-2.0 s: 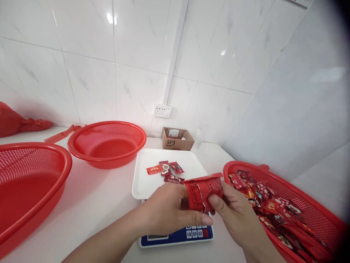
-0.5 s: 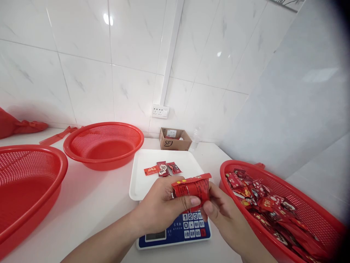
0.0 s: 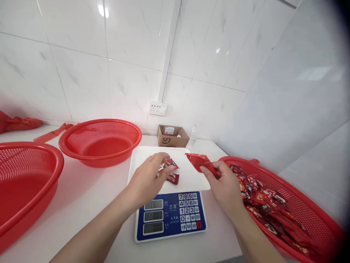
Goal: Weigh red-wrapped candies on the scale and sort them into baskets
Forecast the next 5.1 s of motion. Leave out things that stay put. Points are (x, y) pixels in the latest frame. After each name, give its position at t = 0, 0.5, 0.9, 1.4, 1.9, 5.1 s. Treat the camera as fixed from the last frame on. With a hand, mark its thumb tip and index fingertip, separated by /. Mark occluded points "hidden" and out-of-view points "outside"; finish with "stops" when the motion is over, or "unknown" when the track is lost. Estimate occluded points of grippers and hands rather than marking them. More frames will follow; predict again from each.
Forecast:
red candy packet with yellow print: (201, 163) (185, 170) (184, 169) (142, 162) stops
small dark red candy: (172, 163) (172, 163) (172, 163) (172, 163) hidden (138, 153)
dark red candy with white lettering: (172, 178) (172, 178) (172, 178) (164, 175) hidden hidden
left hand: (172, 165)/(172, 163) (172, 190)/(177, 178) (169, 190)/(174, 176) (156, 155)/(163, 148) (160, 152)/(161, 143) (112, 133)/(133, 132)
right hand: (201, 166)/(206, 171) (186, 175)/(185, 177) (181, 176)/(177, 168) (158, 175)/(161, 159) (141, 180)/(140, 167) (144, 160)/(143, 151)

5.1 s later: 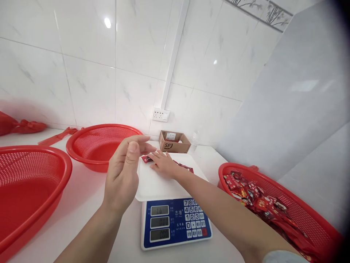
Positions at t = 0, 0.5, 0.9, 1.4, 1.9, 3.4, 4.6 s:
small dark red candy: (147, 159) (122, 147) (110, 142) stops
small red candy with white circle: hidden hidden hidden (185, 162) (140, 145) (116, 144) (116, 144)
left hand: (136, 140)/(150, 139) (170, 159)/(177, 161) (157, 149)/(158, 143) (171, 161)/(171, 154) (186, 184)/(190, 181) (205, 237)/(209, 217) (182, 168)/(181, 174)

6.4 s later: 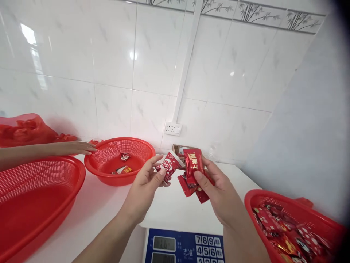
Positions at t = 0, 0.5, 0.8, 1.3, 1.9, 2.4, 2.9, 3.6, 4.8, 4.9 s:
red and white double-happiness candy packet: (169, 165) (174, 177) (174, 174) (188, 184) (192, 194) (190, 196) (183, 193) (179, 185) (187, 196) (186, 196)
bunch of shiny red candy packets: (194, 173) (197, 175) (198, 180) (208, 202) (210, 206) (215, 214) (207, 193) (206, 195) (211, 205) (211, 205)
left hand: (166, 166)/(165, 156) (174, 174)/(176, 174) (173, 173)/(173, 170) (172, 192)/(196, 188) (189, 186)/(189, 204) (187, 186)/(191, 201) (184, 185)/(184, 194) (176, 178)/(176, 183) (193, 196)/(190, 202) (193, 195)/(190, 200)
right hand: (194, 168)/(189, 158) (196, 177)/(191, 171) (197, 177)/(193, 174) (196, 175)/(192, 189) (197, 181)/(193, 192) (200, 182)/(201, 203) (193, 184)/(192, 194) (191, 188)/(191, 193) (201, 189)/(202, 208) (201, 189)/(201, 207)

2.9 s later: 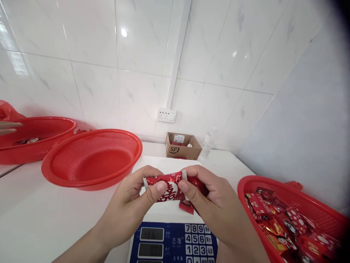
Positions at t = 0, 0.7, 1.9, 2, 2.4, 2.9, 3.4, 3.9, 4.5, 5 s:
red and white double-happiness candy packet: (166, 187) (162, 178) (169, 191) (169, 191) (171, 190) (171, 189) (170, 186) (165, 179) (172, 193) (177, 190)
bunch of shiny red candy packets: (194, 186) (194, 189) (198, 202) (198, 202) (198, 203) (198, 203) (198, 203) (194, 196) (180, 206) (169, 214)
left hand: (166, 179)/(167, 189) (158, 171)/(159, 176) (177, 192)/(174, 197) (177, 191)/(174, 195) (174, 188)/(173, 192) (174, 185)/(173, 191) (170, 179)/(170, 188) (158, 171)/(161, 185) (172, 191)/(162, 186) (161, 182)/(163, 186)
right hand: (178, 176)/(178, 188) (176, 181)/(177, 185) (187, 183)/(187, 204) (187, 183)/(186, 203) (188, 180)/(187, 201) (187, 180)/(188, 200) (187, 180)/(187, 200) (189, 181)/(179, 188) (169, 229)/(164, 217) (158, 195)/(166, 206)

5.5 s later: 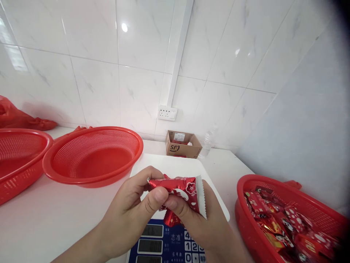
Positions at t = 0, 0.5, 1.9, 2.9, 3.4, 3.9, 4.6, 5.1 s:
red and white double-happiness candy packet: (178, 193) (175, 196) (170, 190) (170, 192) (171, 178) (168, 199) (173, 187) (173, 189)
bunch of shiny red candy packets: (172, 217) (162, 221) (198, 211) (185, 210) (200, 200) (193, 221) (190, 217) (190, 220)
left hand: (167, 184)/(167, 199) (164, 184)/(160, 205) (173, 186)/(178, 191) (173, 186)/(175, 193) (160, 173)/(160, 181) (167, 180)/(161, 190) (170, 183)/(169, 187) (169, 185)/(164, 192)
right hand: (158, 196)/(164, 215) (164, 226)/(160, 219) (176, 180)/(184, 200) (171, 193)/(174, 203) (200, 170)/(176, 180) (173, 202)/(176, 205) (170, 188)/(175, 199) (169, 190)/(173, 199)

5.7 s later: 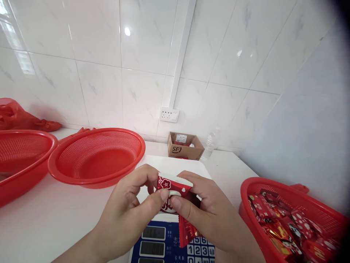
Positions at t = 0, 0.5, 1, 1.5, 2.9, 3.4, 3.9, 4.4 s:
red and white double-happiness candy packet: (172, 193) (172, 192) (175, 184) (172, 188) (164, 194) (158, 188) (146, 179) (162, 191)
bunch of shiny red candy packets: (188, 226) (188, 227) (191, 218) (190, 221) (183, 231) (178, 228) (183, 218) (182, 220)
left hand: (167, 186)/(158, 198) (168, 184)/(160, 194) (171, 187)/(167, 190) (178, 192)/(174, 202) (173, 186)/(171, 201) (165, 176)/(168, 186) (163, 172)/(172, 183) (170, 179)/(172, 195)
right hand: (166, 195)/(173, 204) (167, 193)/(173, 205) (175, 184)/(176, 193) (174, 186)/(172, 199) (160, 203)/(171, 210) (157, 199)/(174, 214) (165, 193)/(172, 204) (168, 186)/(170, 194)

